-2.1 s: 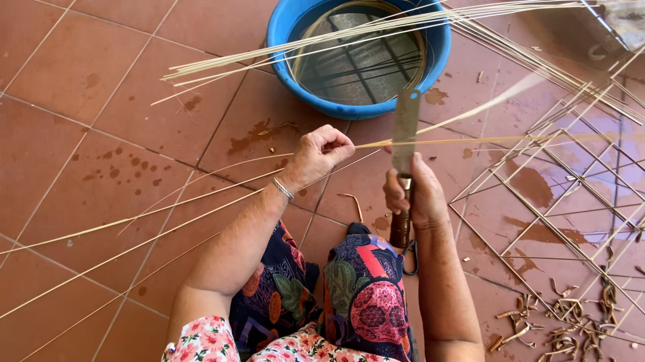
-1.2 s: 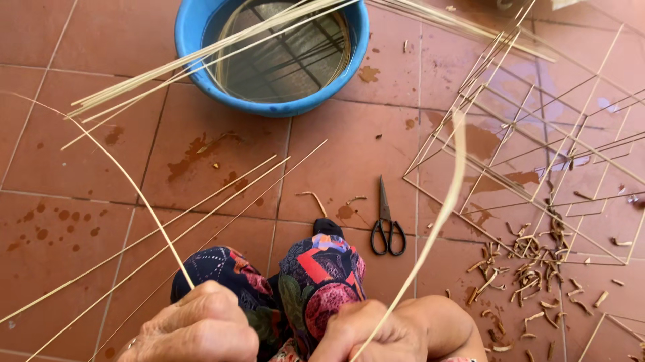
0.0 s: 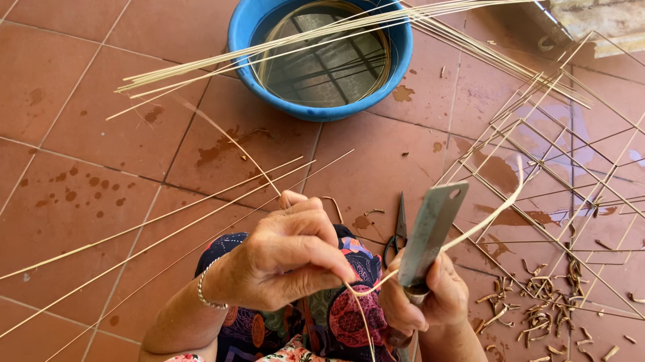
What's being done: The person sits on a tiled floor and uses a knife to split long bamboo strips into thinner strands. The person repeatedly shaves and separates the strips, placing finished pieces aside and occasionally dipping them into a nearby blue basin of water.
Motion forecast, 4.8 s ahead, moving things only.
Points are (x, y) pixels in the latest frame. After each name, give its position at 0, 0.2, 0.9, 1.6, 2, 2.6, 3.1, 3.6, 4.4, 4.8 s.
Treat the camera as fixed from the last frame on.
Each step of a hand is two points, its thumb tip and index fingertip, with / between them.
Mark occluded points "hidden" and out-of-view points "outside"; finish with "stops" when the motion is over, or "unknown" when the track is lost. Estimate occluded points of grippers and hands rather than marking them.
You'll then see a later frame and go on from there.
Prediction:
wooden-handled knife: (423, 256) (418, 236) (398, 207) (415, 192) (415, 187) (368, 221) (381, 210) (376, 196) (367, 173) (365, 176)
long split bamboo strip: (351, 289) (338, 268) (324, 242) (317, 217) (319, 214) (338, 209) (337, 209) (311, 196) (301, 182) (312, 157)
left hand: (343, 290)/(343, 277) (340, 281)/(337, 268) (319, 246)/(313, 236) (314, 224)/(306, 217) (317, 221)/(309, 217) (331, 214)/(326, 206) (334, 216)/(329, 212) (308, 199)/(303, 198) (297, 187)/(296, 187) (304, 164)/(303, 166)
right hand: (444, 263)/(395, 276) (442, 234)/(397, 235) (420, 196)/(382, 195) (439, 178)/(405, 175) (437, 171)/(404, 167) (392, 225)/(354, 219) (402, 197)/(363, 197) (393, 180)/(361, 181) (381, 153)/(356, 158) (382, 160)/(345, 148)

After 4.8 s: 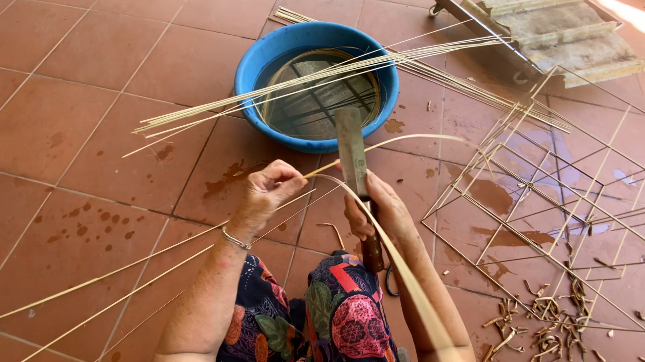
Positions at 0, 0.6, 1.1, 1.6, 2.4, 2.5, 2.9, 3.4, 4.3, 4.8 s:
wooden-handled knife: (359, 189) (373, 231) (386, 270) (399, 312) (417, 242) (424, 238) (410, 215) (407, 192) (410, 222) (363, 210)
long split bamboo strip: (310, 175) (351, 236) (281, 277) (345, 321) (369, 290) (369, 287) (344, 260) (327, 237) (325, 200) (327, 207)
left hand: (303, 182)/(302, 184) (347, 234)/(342, 229) outside/(307, 350) (336, 305)/(343, 302) (352, 276)/(343, 266) (349, 275)/(342, 267) (334, 252)/(328, 247) (313, 236)/(313, 237) (320, 200)/(321, 204) (318, 210)/(315, 211)
right hand: (372, 174)/(340, 165) (395, 225)/(360, 237) (406, 351)/outside (428, 322)/(381, 335) (441, 248)/(393, 254) (447, 242)/(399, 243) (432, 211)/(391, 213) (425, 181)/(391, 181) (426, 226)/(377, 193) (376, 196)/(346, 200)

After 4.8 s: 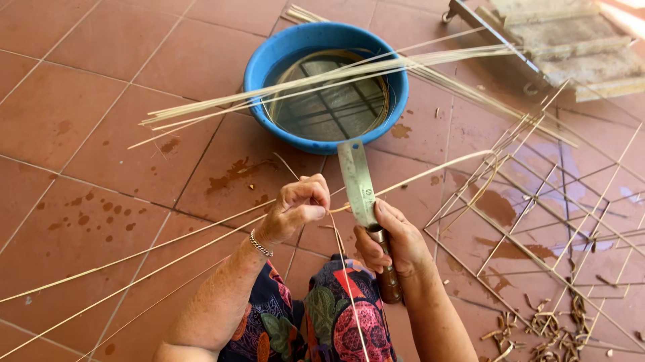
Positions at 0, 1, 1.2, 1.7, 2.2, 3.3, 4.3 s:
wooden-handled knife: (368, 216) (392, 202) (357, 208) (372, 210) (376, 208) (389, 211) (396, 220)
long split bamboo strip: (333, 211) (320, 182) (335, 190) (343, 198) (341, 201) (336, 204) (328, 205)
left hand: (323, 213)/(320, 214) (312, 187)/(316, 186) (330, 193)/(329, 184) (339, 206)/(340, 200) (337, 208)/(338, 192) (336, 211)/(334, 206) (323, 206)/(325, 202)
right hand: (383, 203)/(352, 205) (410, 190)/(374, 174) (366, 196)/(345, 189) (382, 193)/(362, 197) (386, 194)/(364, 196) (402, 198)/(379, 198) (412, 207)/(384, 196)

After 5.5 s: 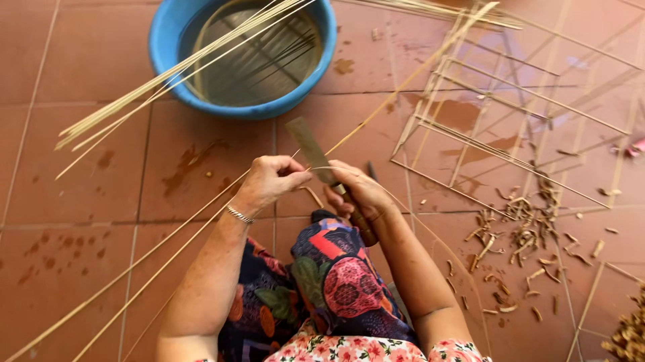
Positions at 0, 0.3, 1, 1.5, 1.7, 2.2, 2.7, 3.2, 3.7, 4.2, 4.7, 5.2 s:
wooden-handled knife: (330, 179) (336, 171) (326, 202) (322, 201) (305, 194) (316, 183) (345, 161) (346, 155) (354, 146) (358, 148) (334, 155) (343, 165)
long split bamboo strip: (314, 166) (326, 154) (334, 162) (334, 157) (322, 137) (198, 113) (158, 201) (177, 213) (151, 176) (186, 160) stops
thin bamboo strand: (151, 324) (151, 324) (151, 324) (151, 324) (151, 324) (151, 324) (151, 324) (151, 324) (151, 324) (151, 324) (133, 209) (100, 203)
left hand: (308, 176)/(303, 172) (333, 177)/(319, 139) (333, 179)/(328, 175) (333, 160)/(330, 161) (322, 142)/(322, 145) (193, 123)/(194, 117) (110, 224)/(111, 223) (103, 260)/(104, 263) (74, 229)/(73, 226) (247, 204)/(246, 202) (247, 206)/(247, 205) (208, 222)/(210, 219)
right hand: (332, 164)/(318, 169) (344, 155)/(332, 167) (319, 187)/(317, 195) (314, 184)/(306, 191) (307, 186)/(295, 187) (320, 182)/(317, 181) (338, 153)/(347, 138) (344, 154)/(358, 138) (344, 131)/(348, 142) (353, 134)/(352, 142) (330, 143)/(327, 145) (346, 149)/(336, 154)

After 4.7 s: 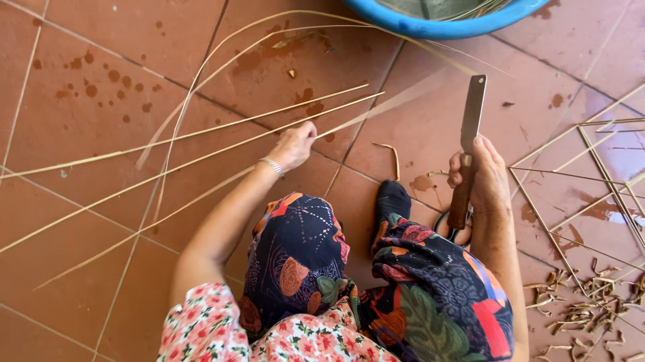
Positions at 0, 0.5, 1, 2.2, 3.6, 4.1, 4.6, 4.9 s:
wooden-handled knife: (468, 151) (493, 190) (574, 206) (509, 135) (518, 288) (522, 310) (537, 337) (542, 337)
thin bamboo strand: (252, 169) (258, 192) (290, 216) outside stops
flat bamboo strip: (146, 147) (146, 147) (146, 147) (146, 147) (206, 295) (228, 286) (246, 283) (251, 283)
left hand: (314, 137)/(314, 135) (293, 169)/(296, 165) (268, 173)/(267, 167) (296, 108)/(300, 97) (484, 262)/(482, 251) (485, 282)/(478, 270) (496, 298)/(482, 284) (498, 308)/(485, 290)
right hand: (477, 137)/(464, 132) (516, 177)/(494, 170) (605, 205)/(569, 182) (532, 127)/(512, 127) (558, 300)/(497, 244) (559, 326)/(498, 268) outside/(507, 281) (577, 361)/(513, 292)

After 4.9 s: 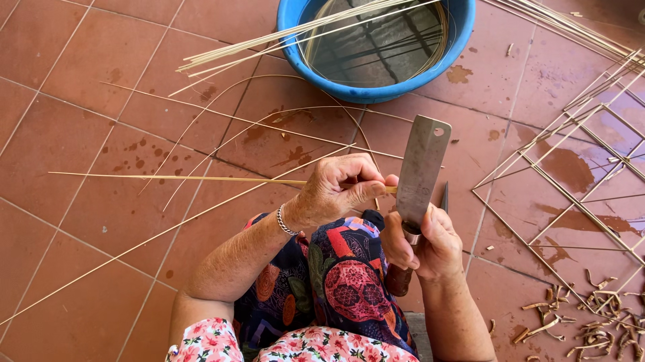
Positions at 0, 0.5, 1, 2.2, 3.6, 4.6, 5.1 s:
wooden-handled knife: (413, 204) (413, 207) (409, 208) (413, 204) (398, 202) (398, 172) (453, 142)
flat bamboo strip: (224, 179) (223, 177) (221, 177) (228, 186) (244, 197) (243, 184) (275, 156)
left hand: (381, 191)/(379, 188) (381, 195)/(378, 193) (383, 199)/(380, 195) (381, 203)/(380, 202) (383, 199)/(376, 207) (418, 174)/(409, 167) (216, 58)/(232, 60)
right hand: (436, 211)/(390, 179) (435, 216)/(391, 183) (427, 219)/(390, 190) (430, 212)/(384, 193) (417, 200)/(381, 205) (413, 165)/(397, 178) (474, 123)/(440, 125)

